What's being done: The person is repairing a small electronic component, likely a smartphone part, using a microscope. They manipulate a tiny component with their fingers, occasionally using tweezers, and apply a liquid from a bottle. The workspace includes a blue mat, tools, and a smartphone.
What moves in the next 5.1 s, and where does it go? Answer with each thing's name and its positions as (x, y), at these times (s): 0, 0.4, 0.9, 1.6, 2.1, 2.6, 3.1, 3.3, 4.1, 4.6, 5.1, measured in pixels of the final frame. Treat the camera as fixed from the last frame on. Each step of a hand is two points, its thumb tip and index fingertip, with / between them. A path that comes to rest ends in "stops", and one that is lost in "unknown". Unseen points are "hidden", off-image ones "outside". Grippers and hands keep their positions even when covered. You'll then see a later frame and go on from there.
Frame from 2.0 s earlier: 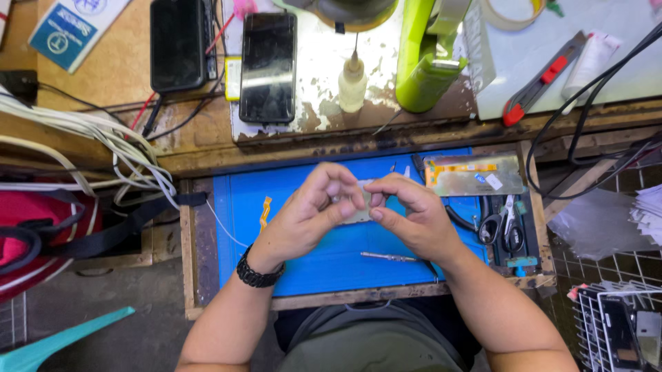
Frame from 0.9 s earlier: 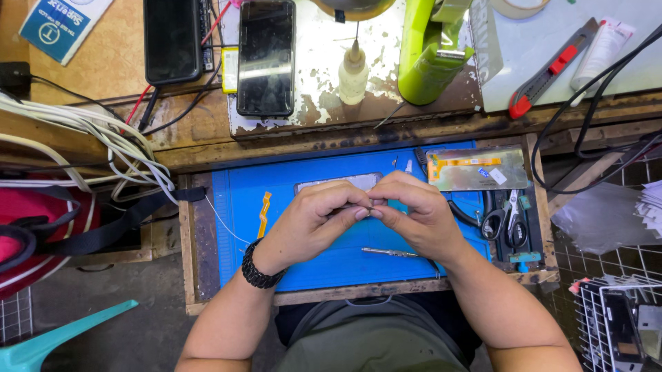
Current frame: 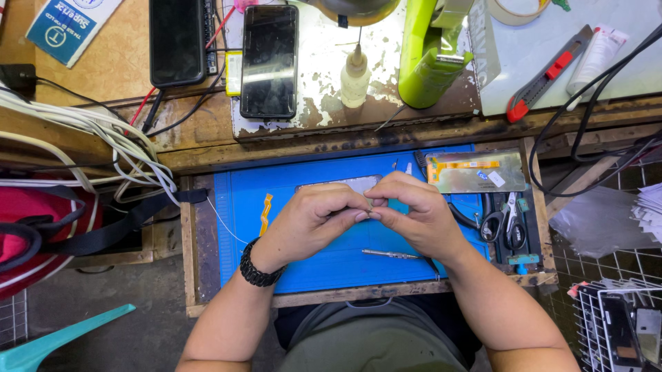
tiny electronic component: (369, 210) (371, 212) (370, 215) (372, 218) (373, 223) (374, 229) (372, 234) (373, 235) stops
left hand: (363, 216)/(368, 210) (364, 219)/(368, 214) (364, 222)/(365, 217) (365, 229)/(366, 222) (366, 232)/(365, 226) (366, 237)/(366, 230) (366, 240)/(365, 234) (367, 241)/(365, 235) (368, 243)/(370, 235) stops
right hand: (372, 214)/(369, 197) (374, 217)/(370, 198) (374, 221)/(369, 199) (374, 228)/(369, 201) (375, 230)/(368, 201) (377, 234)/(367, 202) (378, 238)/(364, 202) (378, 238)/(364, 203) (380, 238)/(364, 203) stops

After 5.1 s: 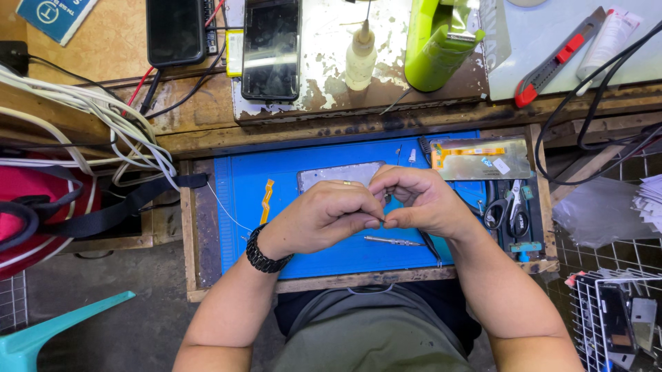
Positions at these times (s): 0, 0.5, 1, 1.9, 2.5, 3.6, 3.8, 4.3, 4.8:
tiny electronic component: (383, 222) (381, 217) (380, 218) (379, 205) (375, 192) (372, 199) (370, 201) (375, 203) (375, 207)
left hand: (376, 227)/(379, 220) (375, 223)/(377, 215) (375, 225)/(374, 218) (371, 210)/(373, 204) (368, 201)/(371, 195) (368, 211)/(363, 207) (364, 207)/(365, 204) (368, 207)/(368, 206) (370, 211)/(371, 209)
right hand: (389, 226)/(370, 194) (386, 221)/(370, 186) (384, 221)/(368, 186) (385, 205)/(374, 180) (379, 193)/(370, 179) (371, 202)/(363, 182) (376, 201)/(364, 184) (381, 203)/(367, 184) (380, 207)/(367, 185)

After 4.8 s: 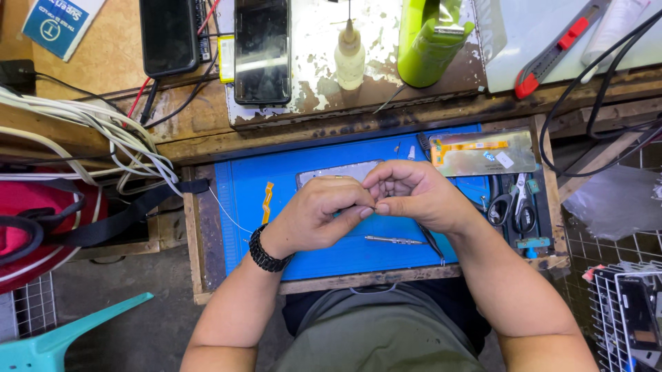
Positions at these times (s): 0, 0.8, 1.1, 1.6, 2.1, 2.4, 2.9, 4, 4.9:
left hand: (368, 213)/(370, 211) (370, 205)/(371, 203) (371, 209)/(372, 204) (371, 212)/(372, 208) (373, 209)/(376, 205) (371, 205)/(374, 201) (370, 207)/(374, 200) (368, 212)/(372, 209) (371, 198)/(375, 196)
right hand: (380, 208)/(367, 186) (384, 199)/(369, 181) (383, 200)/(368, 179) (383, 201)/(370, 178) (385, 197)/(369, 178) (385, 196)/(369, 179) (383, 198)/(367, 180) (383, 199)/(369, 179) (387, 192)/(371, 176)

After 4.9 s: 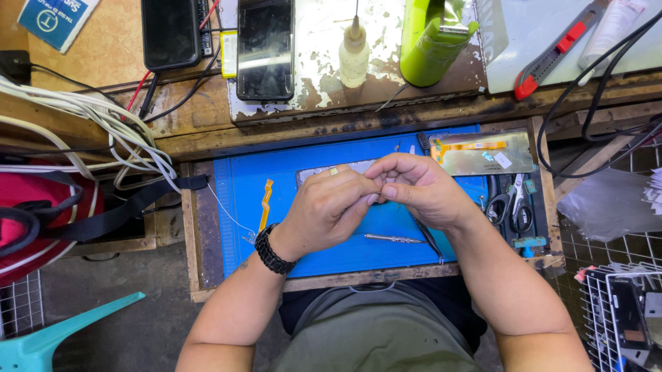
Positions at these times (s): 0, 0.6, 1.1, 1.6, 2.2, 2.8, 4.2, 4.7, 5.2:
tiny electronic component: (380, 193) (380, 195) (381, 198) (381, 201) (382, 199) (382, 195) (374, 168) stops
left hand: (372, 195)/(376, 193) (374, 200)/(375, 195) (374, 206)/(379, 197) (372, 210)/(381, 201) (375, 207)/(383, 197) (377, 205)/(378, 198) (363, 178)/(357, 166) (377, 186)/(364, 170) (379, 184)/(353, 176)
right hand: (387, 189)/(371, 174) (387, 192)/(369, 176) (388, 195)/(369, 179) (389, 199)/(368, 181) (391, 193)/(371, 178) (389, 192)/(371, 177) (384, 172)/(378, 153) (379, 177)/(376, 154) (381, 179)/(374, 157)

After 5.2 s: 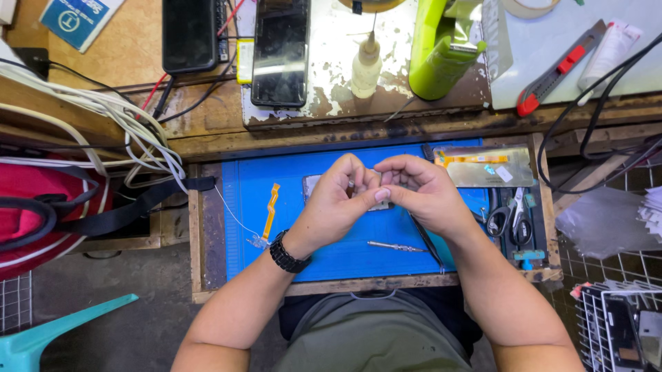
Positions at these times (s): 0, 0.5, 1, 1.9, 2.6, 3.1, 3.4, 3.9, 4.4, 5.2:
left hand: (384, 194)/(359, 185) (376, 194)/(352, 186) (373, 191)/(347, 178) (468, 39)/(475, 17) (427, 89)/(463, 68) (417, 163)/(412, 151) (377, 183)/(367, 173) (371, 181)/(349, 174) (350, 131)/(368, 119) (433, 60)/(465, 31)

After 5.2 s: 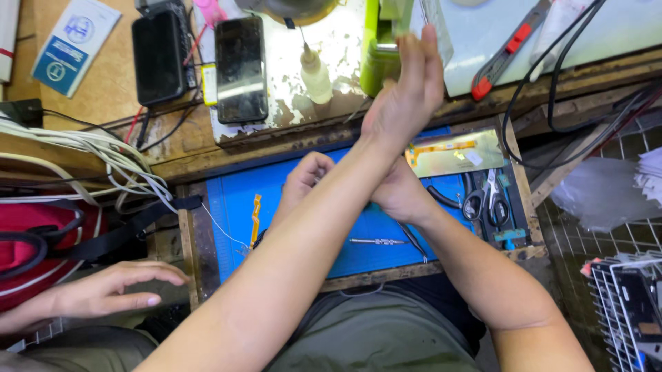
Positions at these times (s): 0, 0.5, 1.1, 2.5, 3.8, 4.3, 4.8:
left hand: (381, 70)/(402, 41) (342, 183)/(338, 182) (331, 176)/(329, 168) (344, 188)/(334, 178) (341, 185)/(338, 182) (346, 191)/(343, 186) (346, 200)/(343, 193)
right hand: (350, 188)/(351, 175) (357, 183)/(350, 164) (347, 177)/(339, 167) (348, 196)/(338, 181) (356, 191)/(349, 172) (353, 198)/(345, 183) (355, 205)/(343, 186)

